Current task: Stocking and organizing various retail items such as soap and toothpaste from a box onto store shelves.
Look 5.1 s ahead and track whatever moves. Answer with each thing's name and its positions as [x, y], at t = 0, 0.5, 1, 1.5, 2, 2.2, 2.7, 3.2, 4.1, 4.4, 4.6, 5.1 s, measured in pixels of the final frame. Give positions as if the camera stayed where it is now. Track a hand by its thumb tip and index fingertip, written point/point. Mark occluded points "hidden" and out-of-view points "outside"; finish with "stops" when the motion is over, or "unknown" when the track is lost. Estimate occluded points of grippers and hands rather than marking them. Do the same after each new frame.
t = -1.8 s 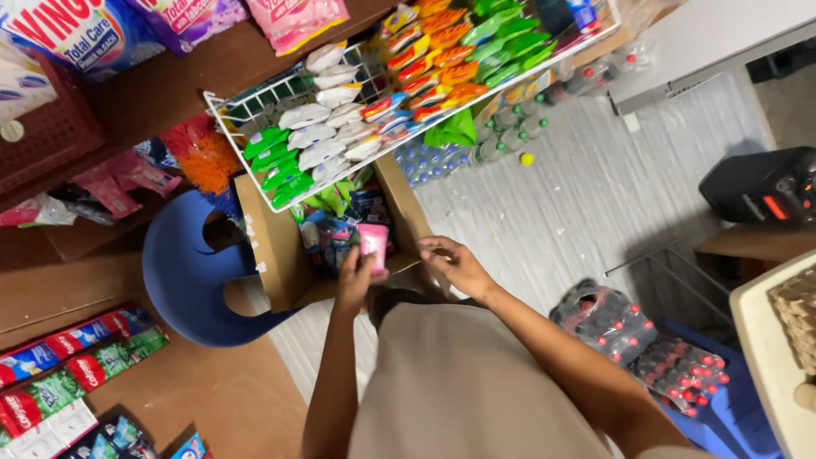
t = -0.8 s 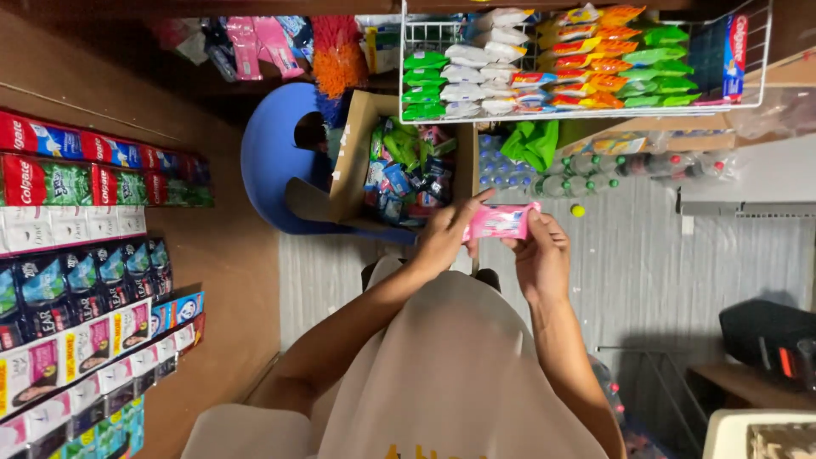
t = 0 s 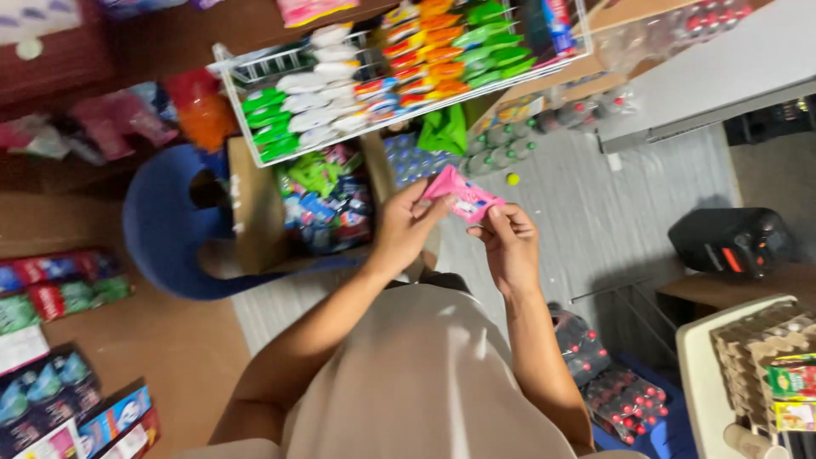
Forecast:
pink soap packet: [464, 196] [579, 27] [571, 30] [546, 56] [536, 49] stops
left hand: [451, 200]/[454, 186] [607, 27]/[605, 5] [593, 29]/[591, 9] [552, 48]/[558, 35] [581, 62]/[572, 39] [531, 119]/[504, 129] [300, 231]/[303, 239] [311, 215]/[303, 206] [337, 210]/[337, 204] [306, 197]/[302, 189] [308, 197]/[297, 188] [309, 202]/[292, 198]
right hand: [499, 211]/[494, 210] [619, 161]/[610, 156] [622, 147]/[611, 143] [609, 148]/[599, 145] [580, 153]/[570, 149] [533, 163]/[523, 161] [377, 215]/[374, 208] [359, 231]/[357, 208] [355, 234]/[357, 207] [352, 220]/[353, 195] [343, 218]/[345, 196] [345, 226]/[354, 213]

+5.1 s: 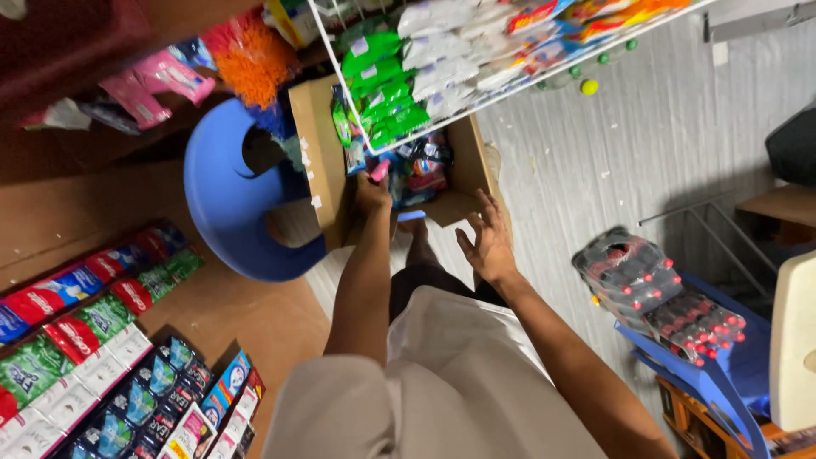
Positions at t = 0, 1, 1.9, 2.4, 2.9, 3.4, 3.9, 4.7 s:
pink soap packet: [380, 171] [617, 234] outside outside outside stops
left hand: [385, 175]/[366, 172] [595, 224]/[597, 206] [674, 222]/[671, 206] [610, 224]/[608, 210] [530, 209]/[534, 220] [353, 210]/[368, 223] [372, 154]/[361, 148] [353, 131]/[351, 123]
right hand: [459, 234]/[467, 217] [637, 242]/[630, 225] outside outside outside [492, 230]/[486, 222] [445, 246]/[442, 225] [439, 248]/[438, 229]

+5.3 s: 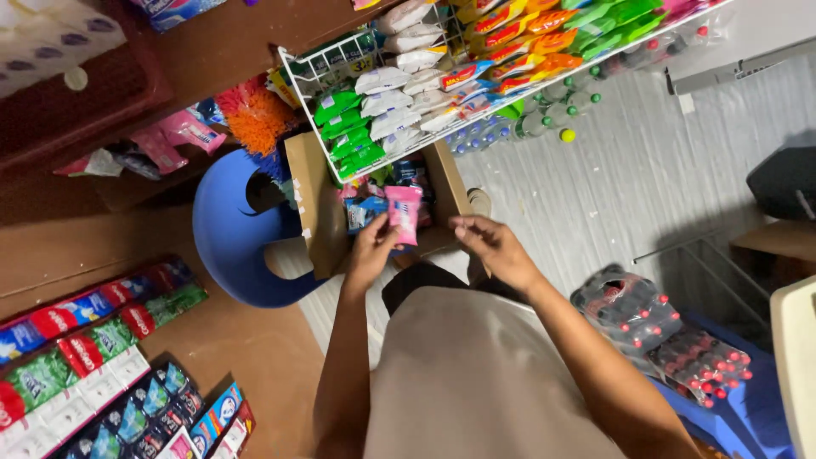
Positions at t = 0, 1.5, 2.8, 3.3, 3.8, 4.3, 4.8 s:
pink soap packet: [403, 214] [623, 225] [683, 9] [688, 14] stops
left hand: [394, 224]/[394, 209] [591, 234]/[588, 224] [675, 12]/[660, 11] [677, 29]/[672, 2] [610, 170]/[613, 159] [384, 222]/[383, 227] [356, 199]/[344, 187]
right hand: [459, 232]/[452, 222] [635, 214]/[617, 208] [701, 212]/[700, 192] [677, 207]/[670, 192] [608, 207]/[598, 196] [457, 228]/[451, 212] [437, 235]/[436, 209]

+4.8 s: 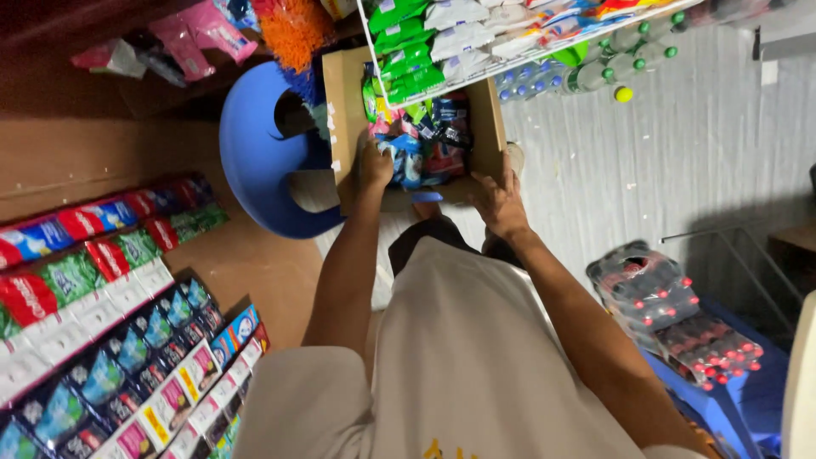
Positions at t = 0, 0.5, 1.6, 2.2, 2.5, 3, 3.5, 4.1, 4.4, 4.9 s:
pink soap packet: [380, 129] hidden [434, 204] [490, 238] [538, 255] [664, 236] [728, 214] [756, 218] outside outside
left hand: [388, 149]/[377, 135] [394, 129]/[388, 117] [424, 208]/[412, 183] [459, 234]/[457, 229] [495, 231]/[506, 236] [621, 233]/[625, 206] [669, 202]/[685, 192] [685, 209]/[701, 190] [760, 183]/[764, 162] outside
right hand: [471, 201]/[474, 174] [468, 209]/[472, 186] [457, 202]/[453, 181] [537, 215]/[520, 224] [587, 226]/[565, 222] [722, 217]/[692, 210] [753, 214]/[739, 214] [772, 219]/[757, 228] [813, 207]/[789, 207] [809, 225]/[787, 216]

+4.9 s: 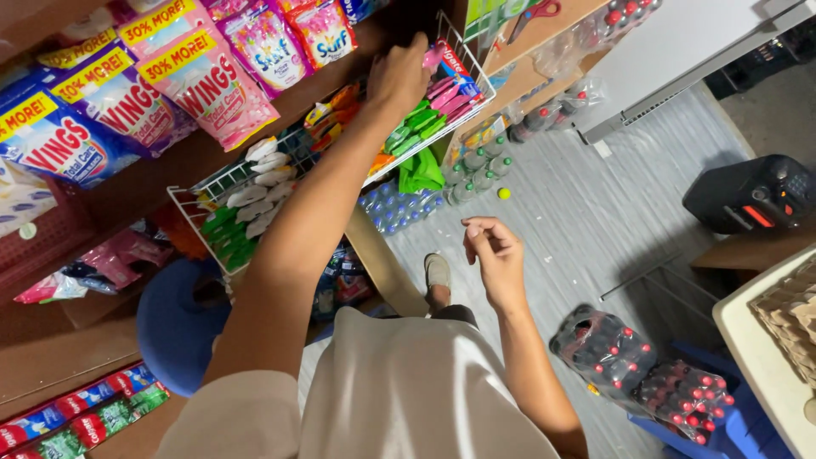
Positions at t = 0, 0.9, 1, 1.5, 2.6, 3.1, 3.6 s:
pink soap packet: [432, 57] [439, 70] [440, 71] [398, 64] hidden hidden hidden
left hand: [430, 67]/[420, 52] [455, 96]/[441, 80] [456, 95]/[437, 71] [385, 137]/[375, 120] [312, 222]/[309, 216] [320, 205]/[314, 196] [317, 207]/[305, 194]
right hand: [471, 227]/[464, 226] [460, 232]/[453, 226] [459, 232]/[453, 226] [414, 237]/[410, 231] [338, 272]/[333, 250] stops

